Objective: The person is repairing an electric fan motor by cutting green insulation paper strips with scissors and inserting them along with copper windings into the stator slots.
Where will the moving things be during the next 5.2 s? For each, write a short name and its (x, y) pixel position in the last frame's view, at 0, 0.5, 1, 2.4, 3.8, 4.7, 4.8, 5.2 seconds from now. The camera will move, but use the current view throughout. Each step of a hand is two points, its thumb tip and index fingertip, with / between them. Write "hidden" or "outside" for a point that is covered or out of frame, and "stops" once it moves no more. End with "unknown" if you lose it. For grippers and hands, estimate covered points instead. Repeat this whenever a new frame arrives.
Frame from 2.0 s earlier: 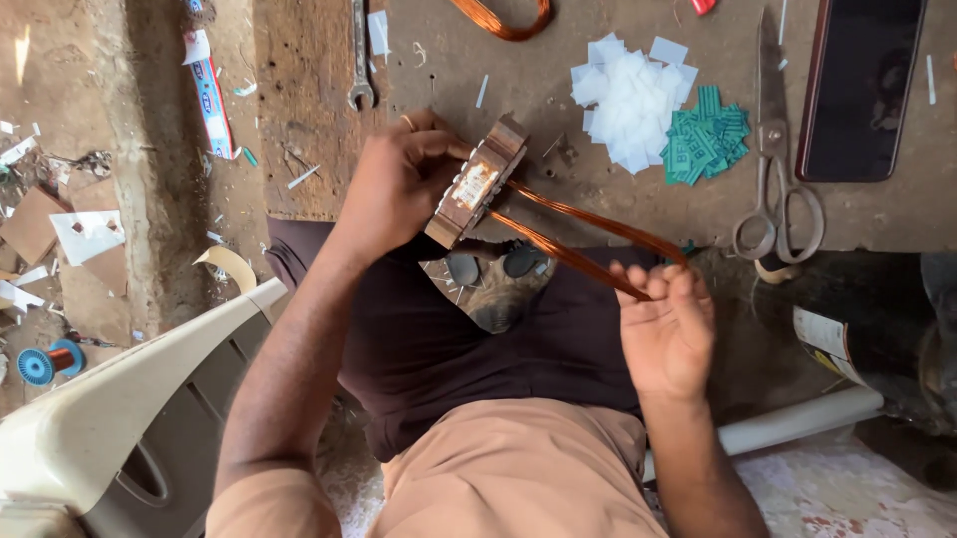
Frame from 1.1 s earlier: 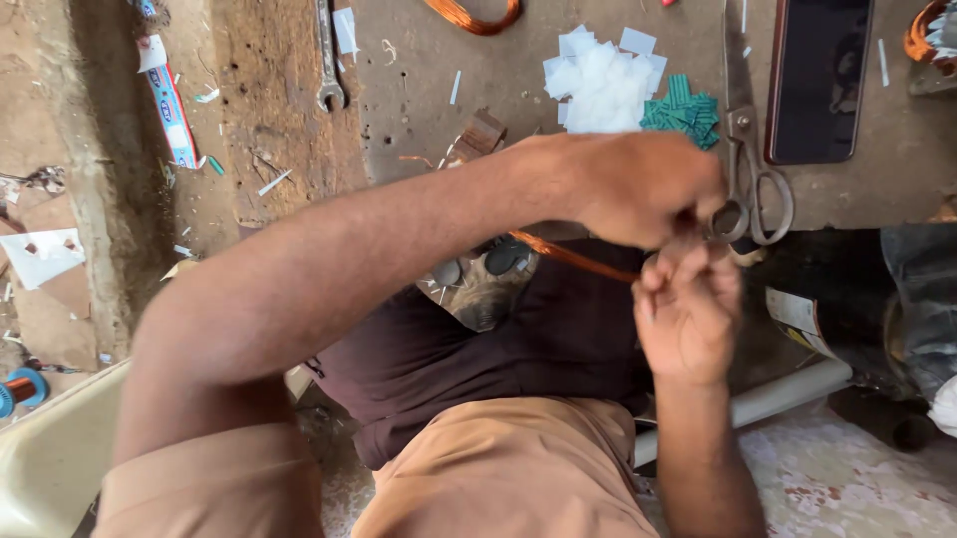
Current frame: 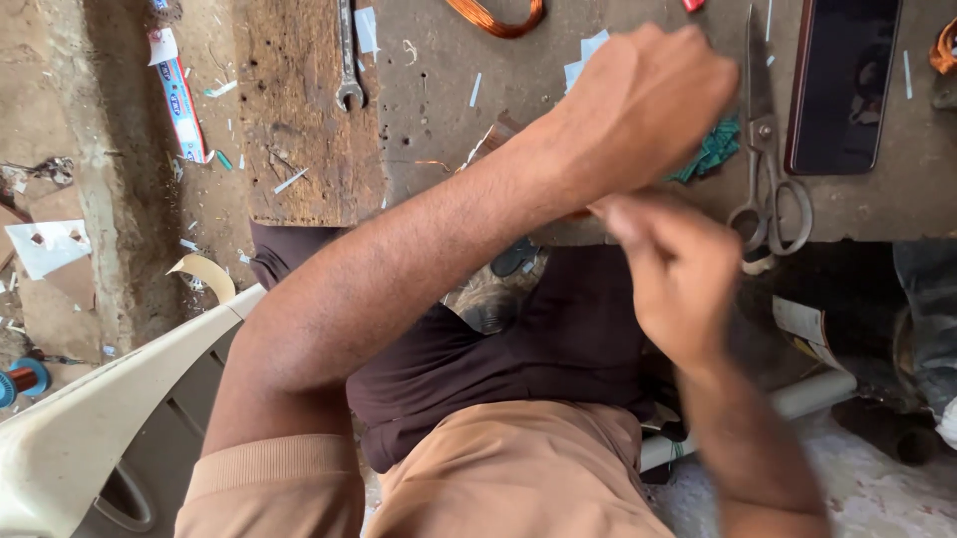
metal fan motor stator: (495, 142) (492, 164) (489, 186) (467, 184) (472, 181) stops
copper wire coil: (583, 212) (586, 175) (568, 201) (532, 178) (490, 154) (487, 165) (484, 165) (512, 176)
left hand: (688, 120)/(682, 123) (655, 91)/(645, 76) (548, 1)/(538, 19) (448, 190)/(451, 189) (446, 168)/(446, 150) (450, 179)/(454, 168) (447, 178)/(448, 164) (424, 173)/(429, 164)
right hand: (599, 237)/(576, 216) (592, 185)/(571, 168) (524, 226)/(520, 218) (486, 225)/(489, 213) (492, 220)/(490, 216) (507, 244)/(503, 201) (519, 243)/(514, 203) (558, 214)/(581, 169)

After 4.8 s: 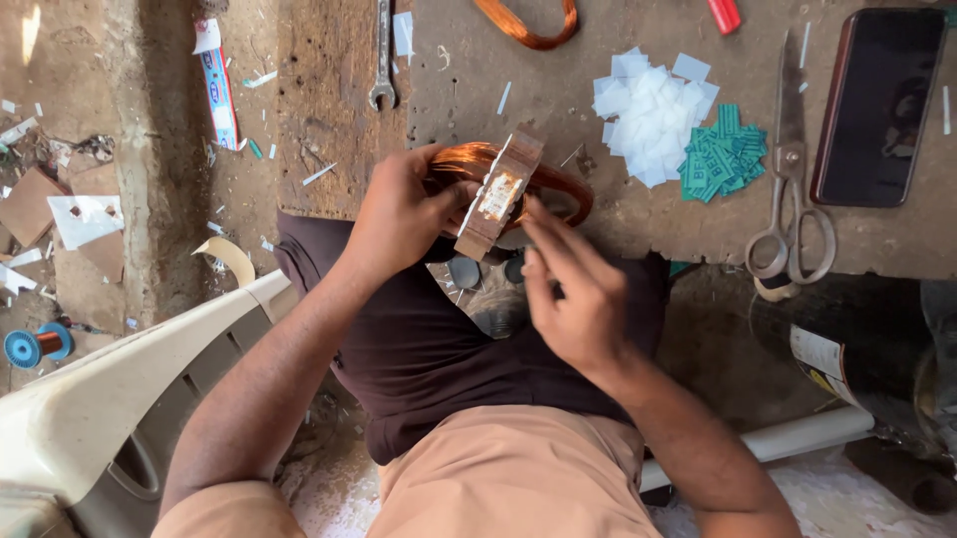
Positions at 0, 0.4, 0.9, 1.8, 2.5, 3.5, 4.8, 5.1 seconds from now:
copper wire coil: (511, 176) (538, 189) (539, 214) (530, 222) (535, 220) (558, 233) (565, 242) (570, 242)
left hand: (474, 186)/(476, 173) (454, 179)/(458, 172) (480, 175)/(504, 164) (490, 178)/(499, 172) (479, 177)/(494, 164) (486, 167)/(531, 126) (515, 175)/(552, 134) (538, 199)/(553, 139)
right hand: (540, 254)/(539, 215) (580, 229)/(607, 187) (591, 213)/(589, 191) (544, 203)/(541, 185) (554, 197)/(546, 178) (592, 226)/(592, 212) (602, 279)/(594, 264) (625, 282)/(615, 273)

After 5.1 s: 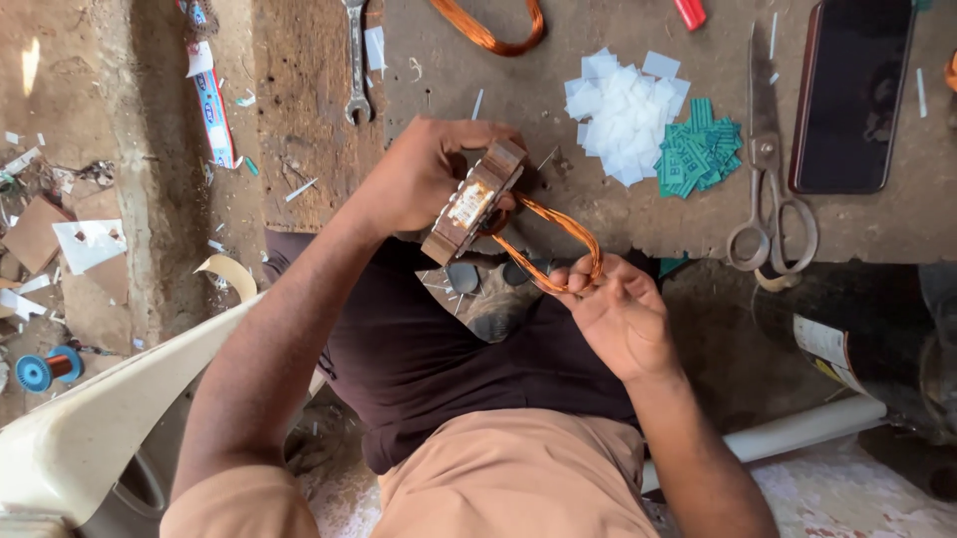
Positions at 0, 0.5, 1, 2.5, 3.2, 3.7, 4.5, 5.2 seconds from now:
metal fan motor stator: (474, 202) (447, 217) (455, 214) (468, 199) (464, 192) (469, 195) (458, 196) (471, 203)
copper wire coil: (547, 245) (536, 210) (517, 194) (508, 185) (496, 182) (494, 186) (492, 190) (457, 177)
left hand: (511, 205)/(523, 144) (493, 195)/(481, 139) (487, 174)/(480, 118) (459, 193)/(469, 189) (451, 205)/(465, 195) (452, 202)/(462, 200) (441, 206)/(454, 193) (433, 203)/(448, 196)
right hand: (604, 283)/(592, 275) (607, 284)/(585, 257) (597, 202)/(575, 172) (491, 238)/(483, 222) (488, 230)/(490, 216) (485, 230)/(488, 218) (480, 235)/(484, 219) (476, 247)/(489, 221)

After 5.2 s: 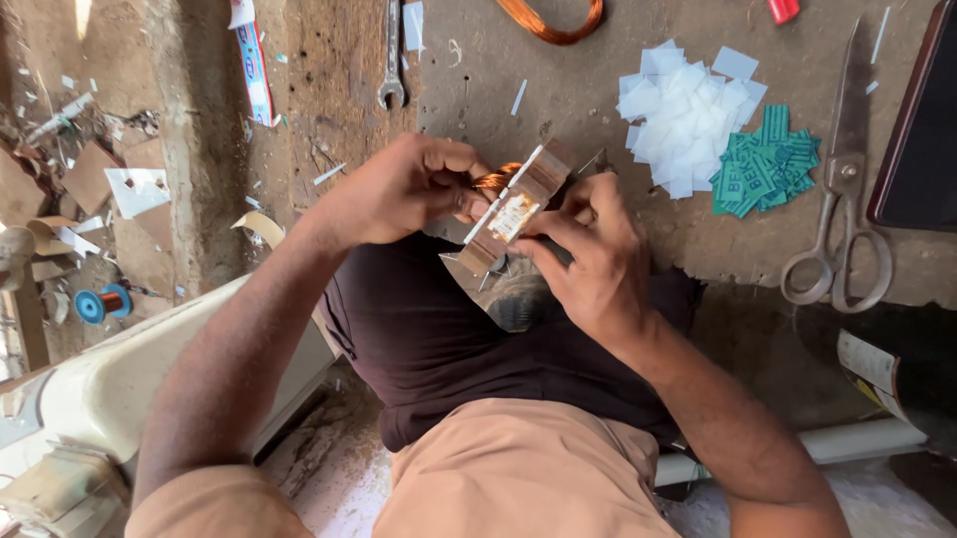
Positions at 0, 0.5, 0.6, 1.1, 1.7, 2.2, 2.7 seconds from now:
copper wire coil: (504, 179) (493, 186) (530, 202) (523, 218) stops
small white insulation paper piece: hidden hidden hidden hidden (607, 263) (561, 325) (552, 304)
left hand: (474, 201)/(491, 194) (493, 207)/(513, 163) (491, 207)/(524, 155) (487, 204)/(530, 163) (466, 220)/(444, 195) (536, 324)/(541, 306) (472, 320)/(482, 320)
right hand: (516, 250)/(532, 226) (534, 244)/(527, 230) (535, 245)/(525, 232) (565, 251)/(553, 240) (609, 287)/(613, 273) (560, 335)/(570, 312) (563, 334)/(571, 324)

